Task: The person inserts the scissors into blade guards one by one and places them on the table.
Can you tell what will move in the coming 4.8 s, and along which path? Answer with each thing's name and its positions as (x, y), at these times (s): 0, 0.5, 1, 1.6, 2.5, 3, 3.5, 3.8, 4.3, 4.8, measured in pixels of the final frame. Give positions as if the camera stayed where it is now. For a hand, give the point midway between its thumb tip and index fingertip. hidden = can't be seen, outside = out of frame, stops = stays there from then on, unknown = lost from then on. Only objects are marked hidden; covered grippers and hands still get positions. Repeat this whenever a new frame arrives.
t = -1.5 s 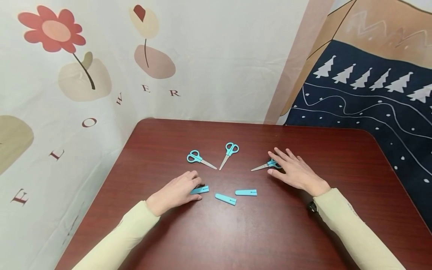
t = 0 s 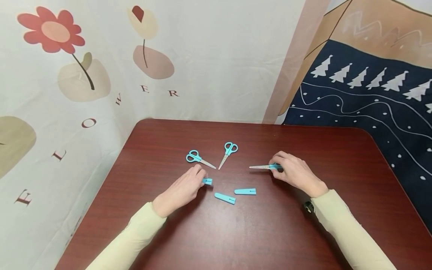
blue-handled scissors: (269, 167) (269, 166) (265, 169) (261, 173) (256, 176) (253, 176) (251, 176) stops
blue blade guard: (203, 181) (209, 175) (219, 173) (222, 173) (225, 175) (228, 175) (229, 176) stops
left hand: (197, 181) (207, 176) (215, 175) (218, 175) (222, 177) (225, 177) (226, 178) stops
right hand: (266, 170) (265, 169) (262, 172) (257, 177) (252, 180) (249, 180) (246, 180) stops

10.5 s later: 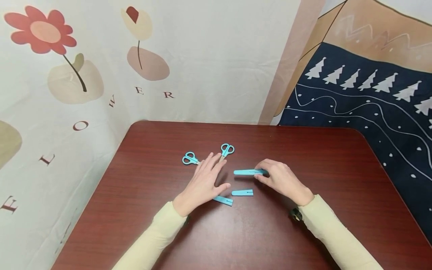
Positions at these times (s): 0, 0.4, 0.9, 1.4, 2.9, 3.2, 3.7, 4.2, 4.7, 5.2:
blue-handled scissors: (255, 173) (262, 167) (268, 165) stops
blue blade guard: (244, 173) (252, 168) (258, 165) stops
blue blade guard: (223, 200) (223, 200) (223, 200) (223, 200) (221, 201) (215, 194) (205, 191) (199, 189) stops
left hand: (222, 173) (209, 172) (202, 173) (209, 182) (215, 202) (208, 197) (200, 193) (194, 192) stops
right hand: (249, 175) (256, 169) (264, 166) (263, 163) (256, 165) (240, 164) (224, 162) (218, 160) (217, 160) (224, 161)

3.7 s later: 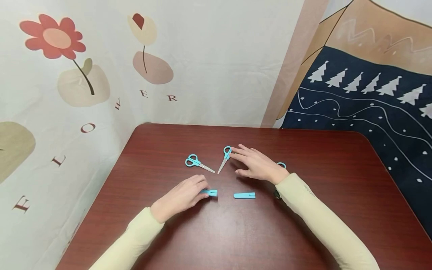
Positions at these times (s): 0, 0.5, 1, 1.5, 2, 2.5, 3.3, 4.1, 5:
blue-handled scissors: (226, 158) (226, 158) (226, 158) (232, 162) (235, 163) (237, 164) (244, 169) (247, 174) (249, 179)
blue blade guard: (207, 193) (202, 191) (200, 191) (201, 190) (202, 188) (205, 183) (209, 181) (213, 179) (216, 180)
left hand: (202, 195) (197, 193) (195, 193) (196, 193) (197, 191) (200, 187) (206, 184) (210, 182) (212, 182)
right hand: (227, 164) (220, 162) (220, 162) (227, 163) (230, 165) (233, 165) (241, 171) (244, 177) (246, 181)

